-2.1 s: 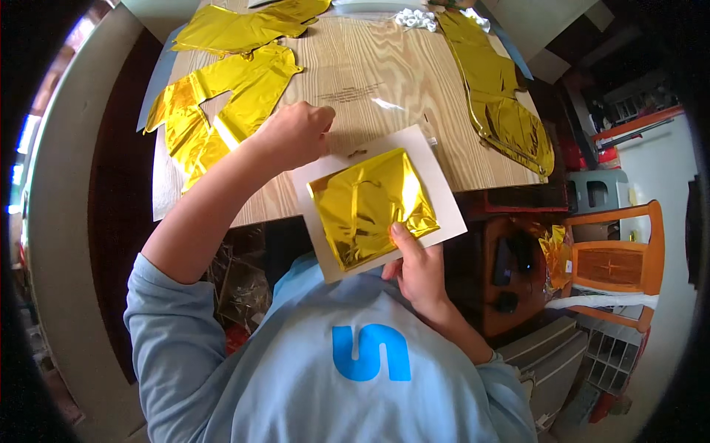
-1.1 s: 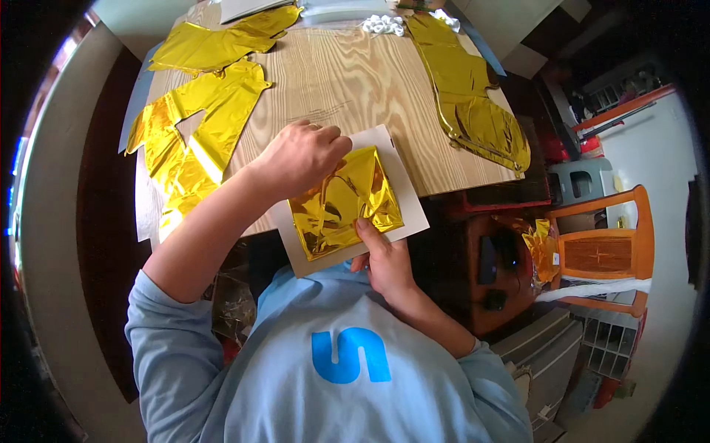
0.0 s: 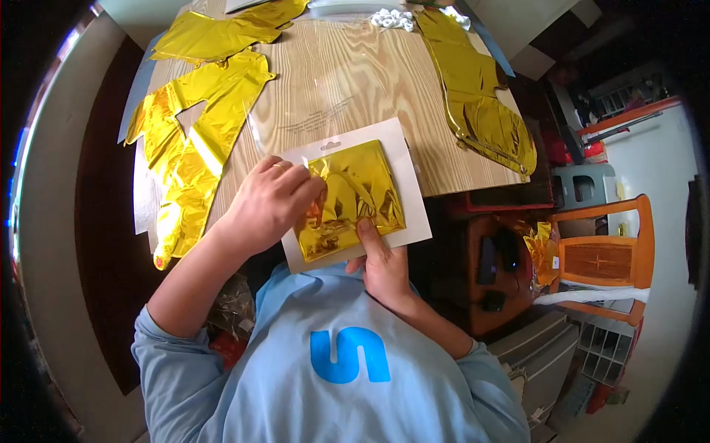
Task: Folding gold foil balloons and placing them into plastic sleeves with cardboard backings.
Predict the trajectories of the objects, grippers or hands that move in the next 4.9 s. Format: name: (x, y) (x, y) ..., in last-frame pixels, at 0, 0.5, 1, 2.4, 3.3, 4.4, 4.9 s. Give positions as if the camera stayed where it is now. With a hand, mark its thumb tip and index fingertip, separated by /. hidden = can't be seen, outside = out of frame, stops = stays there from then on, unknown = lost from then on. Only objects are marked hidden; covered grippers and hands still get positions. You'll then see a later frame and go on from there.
folded gold balloon on cardboard backing: (351, 199) (344, 210) (348, 205) (338, 267) (335, 197) (333, 171) (330, 150)
clear plastic sleeve with warning text: (318, 124) (309, 138) (326, 143) (337, 254) (334, 192) (333, 169) (330, 148)
left hand: (306, 201)/(319, 182) (336, 196)/(344, 177) (318, 209)/(323, 189) (298, 278)/(306, 259) (311, 260)/(275, 197) (317, 233)/(327, 189) (325, 226)/(330, 171)
right hand: (364, 218)/(359, 206) (351, 228)/(348, 215) (358, 223)/(355, 212) (406, 246)/(392, 248) (394, 250)/(405, 197) (384, 216)/(388, 187) (385, 148)/(381, 133)

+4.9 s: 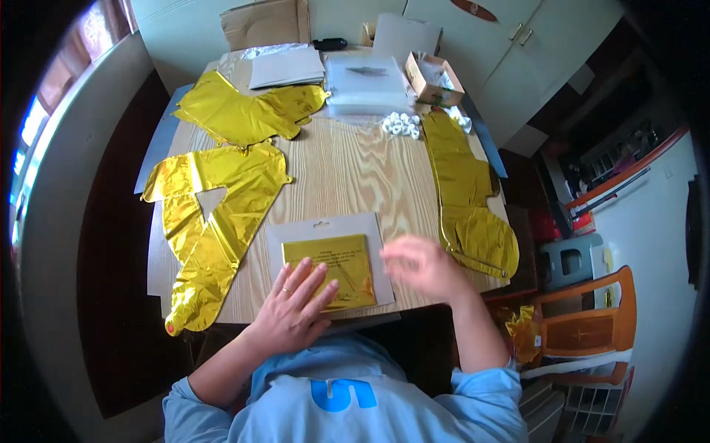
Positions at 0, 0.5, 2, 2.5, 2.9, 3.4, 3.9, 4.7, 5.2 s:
thin clear straw: hidden (332, 153) (402, 304) (387, 280) (379, 265) stops
left hand: (325, 324)/(334, 282) (328, 325)/(337, 291) (343, 304)/(345, 297) (342, 306)/(345, 298) (342, 312)/(352, 300) (351, 319)/(376, 300) (349, 322)/(375, 300) (260, 337)/(261, 336) (221, 374)/(218, 373)
right hand: (383, 265)/(380, 251) (346, 159)/(353, 158) (408, 320)/(410, 318) (393, 303)/(392, 281) (398, 311)/(402, 296) (403, 312)/(408, 307) (393, 330)/(401, 326) (382, 319)/(392, 314) (384, 319)/(395, 315)

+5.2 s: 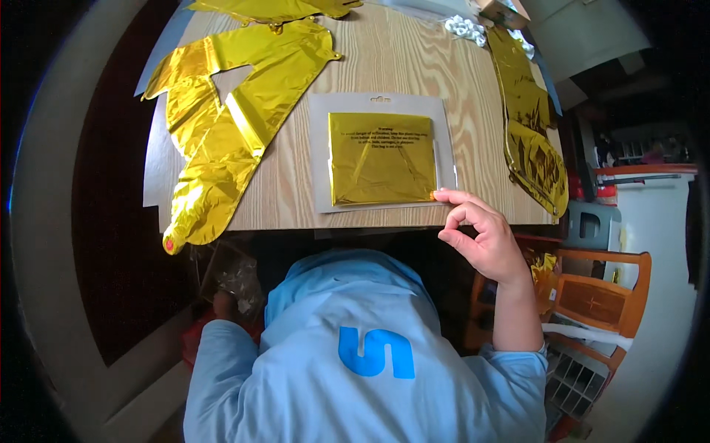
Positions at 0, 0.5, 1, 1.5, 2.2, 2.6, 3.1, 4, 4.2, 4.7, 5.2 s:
folded gold balloon on cardboard backing: (382, 156) (382, 156) (382, 156) (382, 156) (380, 165) (458, 277) (586, 236) hidden hidden hidden hidden
clear plastic sleeve with warning text: (382, 154) (382, 154) (382, 154) (376, 164) (377, 162) (451, 268) (585, 235) hidden hidden hidden hidden
left hand: (230, 293)/(227, 292) (239, 300)/(236, 300) (313, 262)/(316, 239) (316, 219)/(319, 197) (343, 234)/(372, 211) (391, 321)/(420, 322) (322, 263)/(334, 262) (197, 251)/(194, 230) (205, 234)/(209, 222) (192, 207)/(191, 205) (182, 152)/(181, 160)
right hand: (441, 234)/(454, 231) (447, 239)/(458, 231) (435, 230)/(433, 199) (435, 211)/(452, 211) (467, 191)/(483, 196) (491, 224)/(479, 197) (601, 249)/(596, 246) (553, 198)/(557, 192) (584, 212)/(586, 202) (256, 212)/(238, 198) (245, 247)/(231, 216)

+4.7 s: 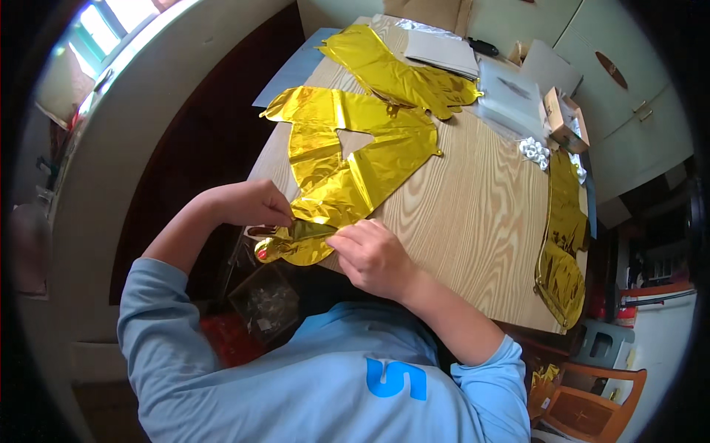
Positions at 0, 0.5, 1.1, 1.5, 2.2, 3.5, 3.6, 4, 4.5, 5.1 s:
gold foil letter A balloon: (353, 168) (350, 165) (351, 127) (354, 109) (249, 108) (436, 179) (438, 183) (471, 215) (419, 201) (419, 201)
left hand: (287, 228)/(284, 225) (293, 180)/(288, 185) (362, 174)/(373, 131) (337, 122)/(334, 124) (207, 110)/(209, 115) (403, 197)/(416, 165) (401, 211)/(411, 174) (452, 226)/(469, 191) (479, 208)/(497, 190) (549, 209)/(553, 184)
right hand: (344, 256)/(335, 240) (317, 277)/(318, 250) (370, 188)/(386, 169) (393, 160)/(416, 137) (396, 160)/(420, 127) (478, 190)/(505, 158) (468, 242)/(478, 204) (518, 255)/(520, 240) (552, 188)/(557, 194) (577, 195)/(576, 197)

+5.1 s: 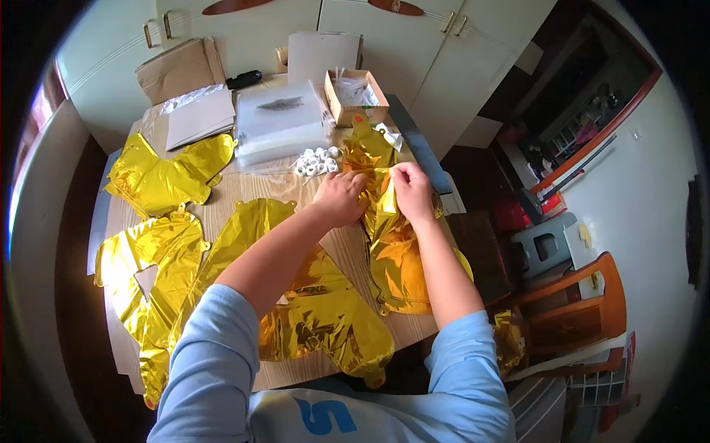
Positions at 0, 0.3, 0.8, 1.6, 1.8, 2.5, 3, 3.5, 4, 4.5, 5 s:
long gold foil balloon: (397, 221) (484, 211) (622, 335) (280, 285) (273, 287) stops
curved gold foil balloon: (169, 177) (169, 177) (169, 177) (169, 177) (169, 177) (169, 177) (161, 175) (163, 174) (164, 175) (173, 164) (63, 121)
left hand: (369, 206)/(363, 176) (378, 225)/(363, 173) (377, 219)/(368, 174) (229, 315)/(220, 288) (232, 325)/(222, 294) (206, 202)/(209, 191) (198, 180)/(198, 171) (205, 198)/(208, 188) (193, 182)/(192, 164) (168, 152)/(168, 151) unknown
right hand: (392, 170)/(394, 172) (516, 219)/(515, 209) (631, 314)/(632, 305) (254, 213)/(261, 210) (261, 234)/(266, 207) (267, 234)/(276, 209) (225, 201)/(224, 189) (218, 187)/(216, 176) (210, 204)/(213, 195) (196, 185)/(198, 164) (198, 195)/(206, 161)

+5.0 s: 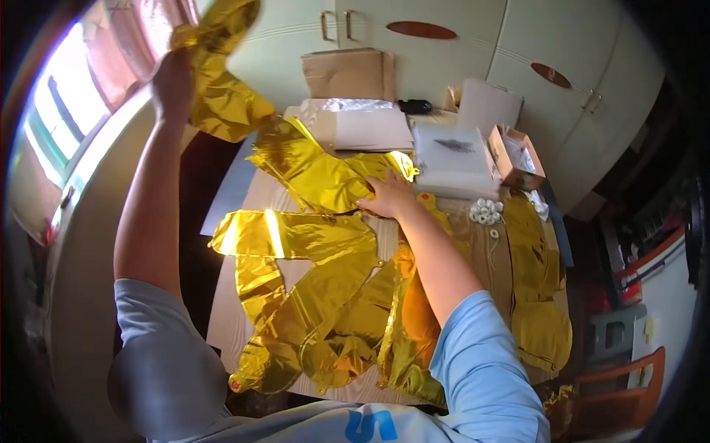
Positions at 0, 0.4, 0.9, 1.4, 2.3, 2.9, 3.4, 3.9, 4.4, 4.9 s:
curved gold foil balloon: (216, 72) (307, 111) (497, 296) (446, 347) (440, 345) (449, 339) (450, 343) (453, 351) (441, 350) (435, 350)
left hand: (187, 50)/(189, 56) (287, 100)/(291, 90) (389, 375)/(403, 335) (393, 381)/(405, 341) (397, 351)/(408, 322) (412, 346)/(421, 327) (427, 354)/(440, 340) (426, 361)/(447, 345) (420, 358)/(453, 338) (410, 343)/(452, 334)
right hand: (361, 203)/(373, 173) (311, 114)/(312, 65) (569, 249)/(563, 221) (461, 392)/(460, 380) (448, 401)/(447, 388) (476, 394)/(456, 396) (474, 395)/(459, 398) (481, 392)/(478, 390) (440, 401)/(446, 394) (456, 382)/(459, 366)

